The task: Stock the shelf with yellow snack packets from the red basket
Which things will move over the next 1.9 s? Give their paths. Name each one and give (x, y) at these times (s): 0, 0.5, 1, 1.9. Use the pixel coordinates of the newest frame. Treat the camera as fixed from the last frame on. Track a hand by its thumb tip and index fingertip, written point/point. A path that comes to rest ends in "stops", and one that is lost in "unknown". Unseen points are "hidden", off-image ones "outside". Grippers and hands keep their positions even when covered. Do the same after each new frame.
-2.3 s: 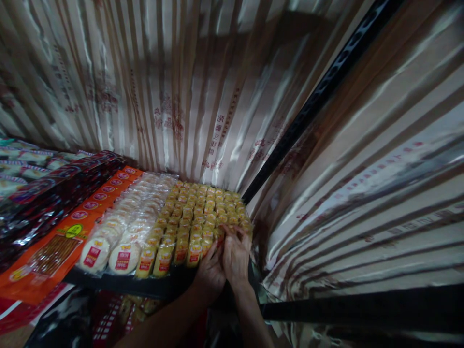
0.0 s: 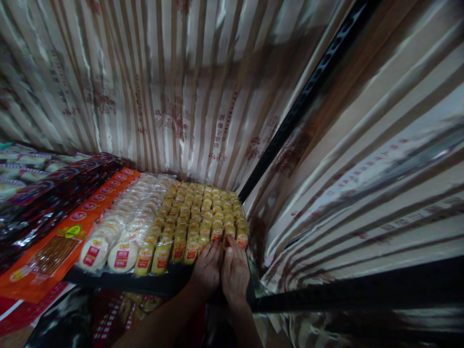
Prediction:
left hand: (223, 262)/(225, 247) (225, 263)/(232, 252) (216, 284)/(217, 267) (213, 278)/(214, 256)
right hand: (229, 250)/(228, 237) (224, 249)/(218, 237) (234, 262)/(227, 249) (212, 213)/(209, 207)

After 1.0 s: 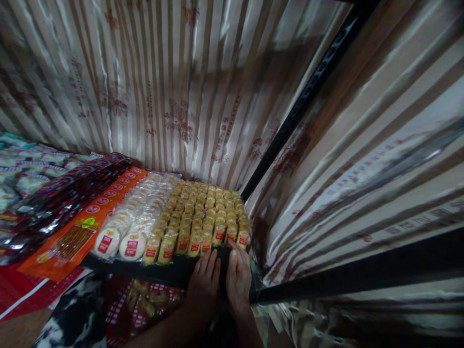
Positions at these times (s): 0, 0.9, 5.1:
left hand: (218, 276)/(220, 260) (215, 271)/(217, 250) unknown
right hand: (235, 254)/(228, 243) (215, 210)/(212, 205) unknown

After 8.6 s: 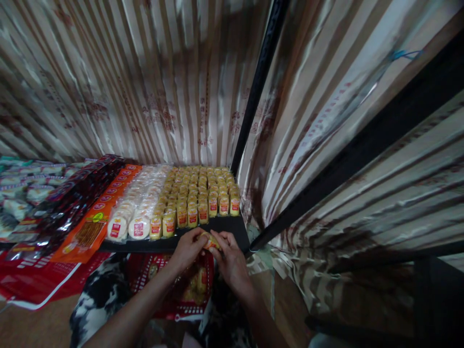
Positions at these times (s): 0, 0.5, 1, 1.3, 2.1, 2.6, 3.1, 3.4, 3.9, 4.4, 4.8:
yellow snack packet with red label: (212, 243) (217, 215) (213, 211) (215, 209) (217, 207) (217, 206) (218, 204) (219, 205) (213, 208) stops
left hand: (207, 235)/(208, 242) (216, 229)/(215, 219) (214, 228)/(216, 218) (216, 224)/(218, 217) (212, 201)/(214, 201) (213, 205)/(214, 198) (218, 206)/(215, 191) (217, 202)/(216, 191) (216, 233)/(219, 220) (218, 224)/(221, 211) (216, 226)/(221, 214)
right hand: (214, 247)/(211, 232) (220, 218)/(222, 213) (217, 218)/(219, 214) (218, 217)/(219, 214) (219, 216)/(217, 216) (219, 216)/(217, 216) (220, 215)/(217, 214) (221, 215)/(217, 214) (220, 219)/(215, 213) (220, 219)/(216, 216) (223, 199)/(223, 195)

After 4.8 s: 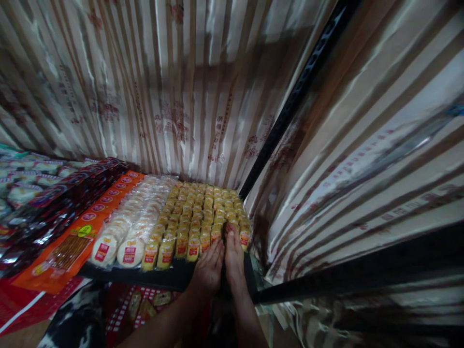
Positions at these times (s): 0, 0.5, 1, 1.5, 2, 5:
right hand: (232, 233)/(230, 224) (222, 221)/(222, 215) (221, 212)/(224, 210) (220, 208)/(221, 206) (223, 201)/(222, 201) (215, 191)/(214, 189)

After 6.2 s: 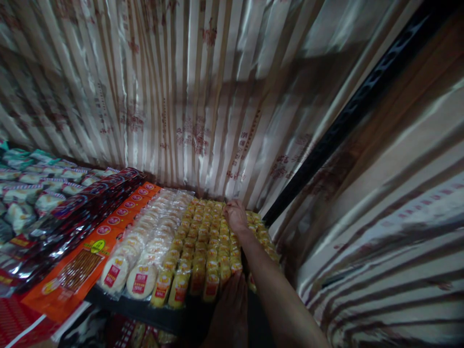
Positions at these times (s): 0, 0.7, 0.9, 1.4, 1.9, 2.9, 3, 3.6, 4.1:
left hand: (234, 306)/(248, 284) (235, 308)/(247, 285) (236, 308)/(248, 284) (241, 309)/(248, 282) (240, 312)/(247, 284) (242, 314)/(246, 292) (243, 315)/(247, 292) (246, 317)/(250, 298) (247, 316)/(252, 294)
right hand: (226, 212)/(223, 215) (226, 218)/(223, 219) (227, 219)/(224, 221) (226, 231)/(220, 232) (228, 240)/(223, 240) (225, 258)/(219, 258) (225, 256)/(222, 261) (226, 258)/(223, 258) (228, 270)/(224, 263)

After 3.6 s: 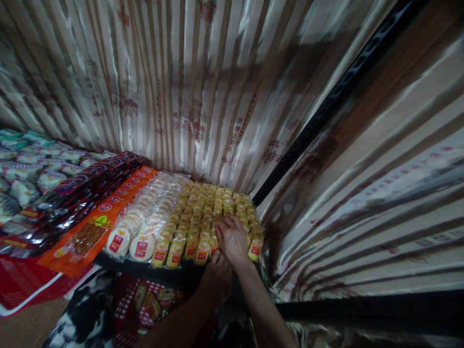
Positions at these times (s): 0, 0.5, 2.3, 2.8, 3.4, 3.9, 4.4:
left hand: (232, 274)/(236, 261) (232, 273)/(238, 257) (222, 246)/(222, 241) (230, 266)/(235, 256) (236, 272)/(238, 254) stops
right hand: (217, 229)/(214, 229) (218, 238)/(215, 233) (204, 247)/(201, 249) (206, 240)/(200, 241) (237, 252)/(238, 241) (240, 254)/(244, 242) (243, 251)/(246, 242)

